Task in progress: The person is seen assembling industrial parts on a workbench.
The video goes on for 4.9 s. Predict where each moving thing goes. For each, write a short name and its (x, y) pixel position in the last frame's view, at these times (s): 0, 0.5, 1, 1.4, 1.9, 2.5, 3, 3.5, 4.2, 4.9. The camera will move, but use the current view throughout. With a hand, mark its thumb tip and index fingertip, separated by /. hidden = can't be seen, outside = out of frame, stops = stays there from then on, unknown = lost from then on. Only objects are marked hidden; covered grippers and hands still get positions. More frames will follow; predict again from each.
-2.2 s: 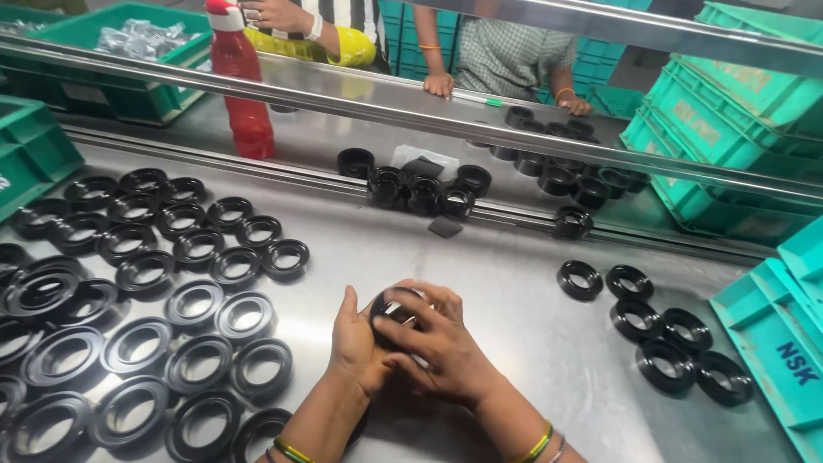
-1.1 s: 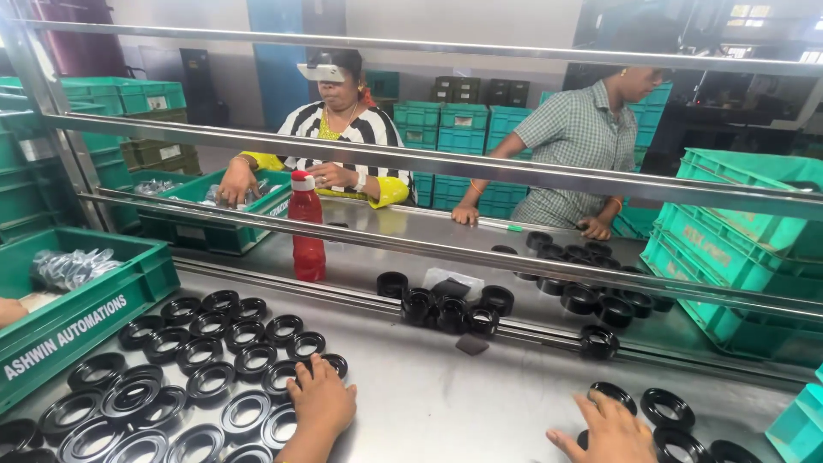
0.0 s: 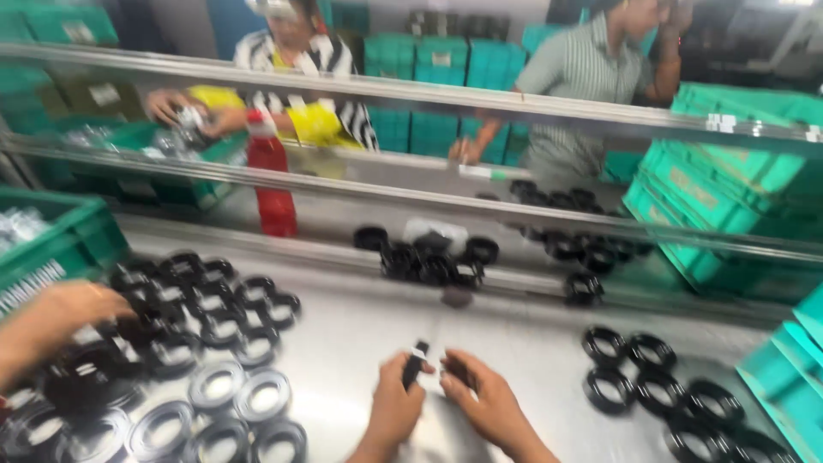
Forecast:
black metal ring: (415, 365) (448, 385) (453, 386) (450, 393) (456, 390) (428, 376) (436, 385) (441, 389) (420, 386) (571, 337)
left hand: (415, 388)/(425, 367) (435, 413)/(447, 369) (441, 419)/(455, 375) (444, 419)/(455, 375) (446, 421)/(459, 377) (397, 361)/(418, 374) (408, 366)/(425, 382) (410, 365)/(435, 378) (389, 353)/(434, 360) (354, 387)/(307, 381)
right hand: (446, 382)/(448, 355) (448, 380)/(445, 365) (472, 362)/(446, 373) (460, 365)/(443, 368) (468, 362)/(448, 366) (457, 374)/(441, 378) (482, 359)/(457, 381) (436, 392)/(442, 376) (439, 423)/(428, 390) (518, 385)/(515, 363)

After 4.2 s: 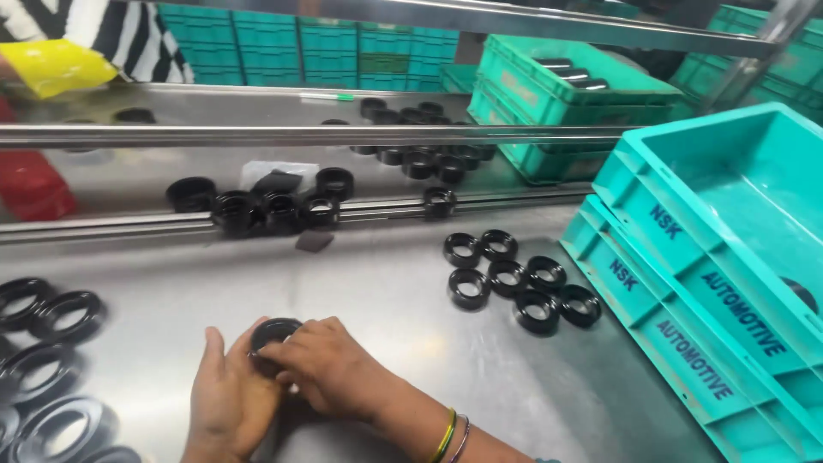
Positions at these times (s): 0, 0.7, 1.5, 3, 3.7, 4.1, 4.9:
black metal ring: (275, 343) (427, 250) stops
black metal ring: (58, 433) (58, 433) (251, 341) (298, 335) (273, 333) (298, 347) (291, 339)
left hand: (213, 327)/(277, 317) (197, 369)/(127, 382) (290, 349)/(282, 330) (297, 373)/(303, 329) (262, 340)/(273, 333) (259, 330)/(292, 337) (251, 337)/(273, 321)
right hand: (287, 383)/(267, 354) (373, 314)/(367, 294) (311, 306)/(280, 339) (305, 316)/(296, 319) (307, 320)/(293, 332) (296, 315)/(299, 328) (290, 377)/(279, 348)

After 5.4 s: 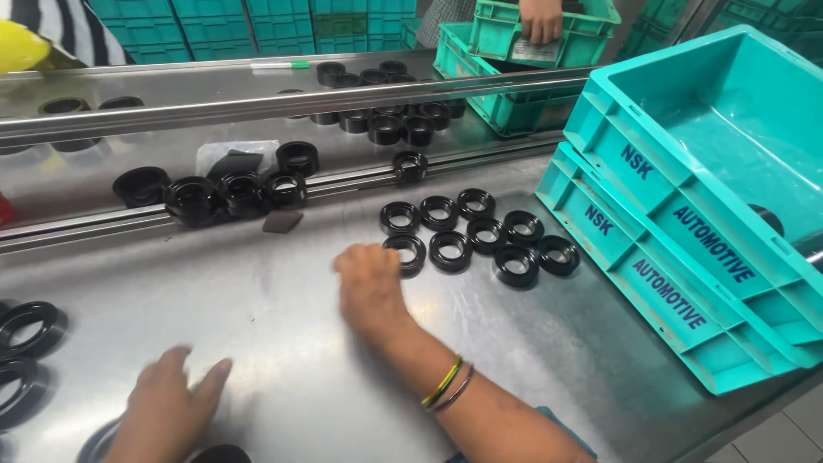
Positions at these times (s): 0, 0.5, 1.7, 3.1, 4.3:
black metal ring: (105, 444) (220, 328) (263, 327) (227, 326) (192, 358)
left hand: (222, 367)/(177, 356) (239, 333)/(233, 350) (272, 365)/(274, 315) (197, 324)/(229, 322) (179, 325)/(231, 301)
right hand: (349, 279)/(337, 270) (292, 324)/(292, 313) (278, 287)/(255, 323) (281, 307)/(265, 319) (208, 395)/(193, 369)

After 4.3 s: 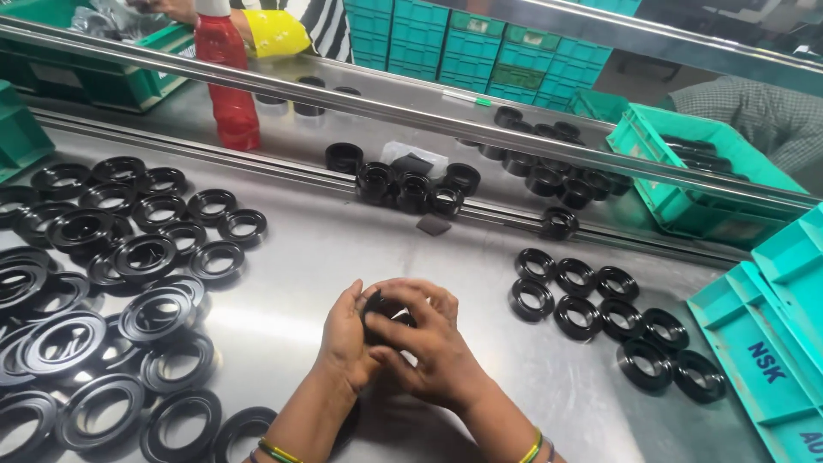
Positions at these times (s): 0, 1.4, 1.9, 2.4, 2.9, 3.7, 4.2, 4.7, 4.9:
black metal ring: (387, 318) (409, 301) (404, 301) (494, 260) (523, 280) (530, 285) stops
black metal ring: (217, 261) (217, 261) (217, 261) hidden hidden (208, 271) (388, 256) (420, 293) (434, 296)
left hand: (355, 286)/(398, 283) (352, 280)/(393, 285) (350, 284)/(377, 286) (372, 301)/(364, 290) (366, 284)/(351, 269) (246, 273)/(245, 271) (401, 261)/(396, 249) (411, 323)/(417, 292) (418, 327)/(428, 298)
right hand: (372, 352)/(370, 326) (440, 296)/(419, 299) (422, 303)/(412, 303) (486, 282)/(499, 258) (518, 304)/(529, 281) (417, 340)/(424, 306) (457, 287)/(442, 286) (433, 299)/(441, 268) (414, 318)/(433, 273)

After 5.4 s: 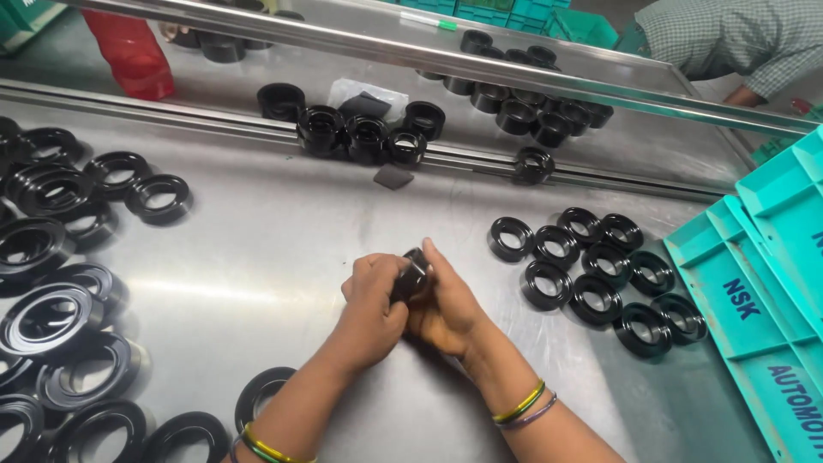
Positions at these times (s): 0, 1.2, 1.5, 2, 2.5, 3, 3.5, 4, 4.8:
black metal ring: (411, 275) (381, 274) (362, 272) (508, 223) (520, 238) (505, 241) stops
black metal ring: (270, 401) (270, 401) (270, 401) (302, 363) (332, 326) (389, 279) (387, 291) (385, 288) (462, 230)
left hand: (394, 302)/(404, 262) (346, 248)/(376, 267) (327, 250)/(367, 242) (393, 305)/(362, 296) (320, 294)/(344, 317) (380, 310)/(385, 277) (380, 324)/(392, 281) (374, 316)/(384, 276) (351, 287)/(317, 284)
right hand: (418, 254)/(399, 252) (399, 252)/(390, 269) (380, 294)/(383, 266) (481, 247)/(480, 230) (506, 230)/(512, 216) (368, 297)/(387, 247) (401, 257)/(370, 271) (390, 265)/(379, 247) (452, 245)/(465, 229)

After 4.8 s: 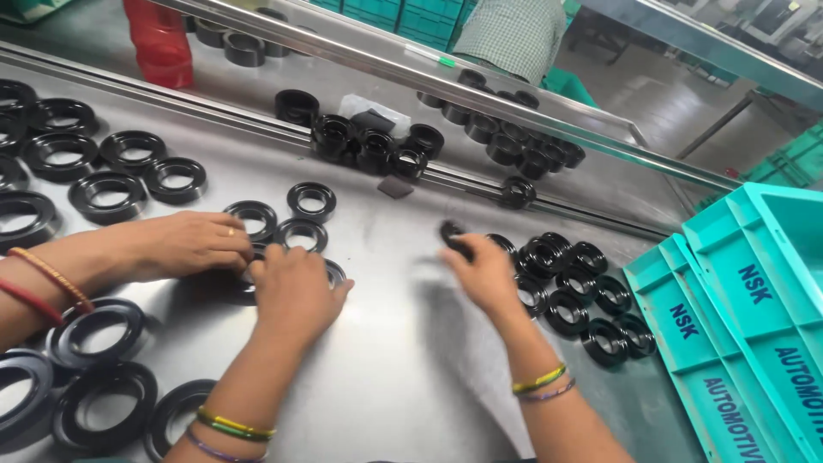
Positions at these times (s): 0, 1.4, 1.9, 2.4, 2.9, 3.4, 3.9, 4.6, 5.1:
black metal ring: (455, 239) (500, 247) stops
black metal ring: (321, 278) (415, 262) (416, 258) (412, 254) (382, 244) (381, 266) (464, 233) stops
black metal ring: (301, 238) (301, 238) (301, 238) (301, 238) (301, 238) (301, 238) (341, 215) (450, 215) (451, 230)
left hand: (348, 283)/(315, 278) (408, 285)/(416, 256) (399, 291)/(415, 255) (404, 282)/(410, 253) (347, 234)/(365, 246) (335, 225)/(358, 263) (327, 254)/(305, 249) (395, 277)/(400, 257) (388, 286)/(404, 253)
right hand: (443, 253)/(456, 240) (404, 259)/(417, 227) (431, 240)/(406, 244) (413, 253)/(407, 231) (408, 256)/(389, 254) (401, 265)/(389, 264) (452, 252)/(452, 236) (398, 264)/(401, 232) (421, 244)/(396, 256)

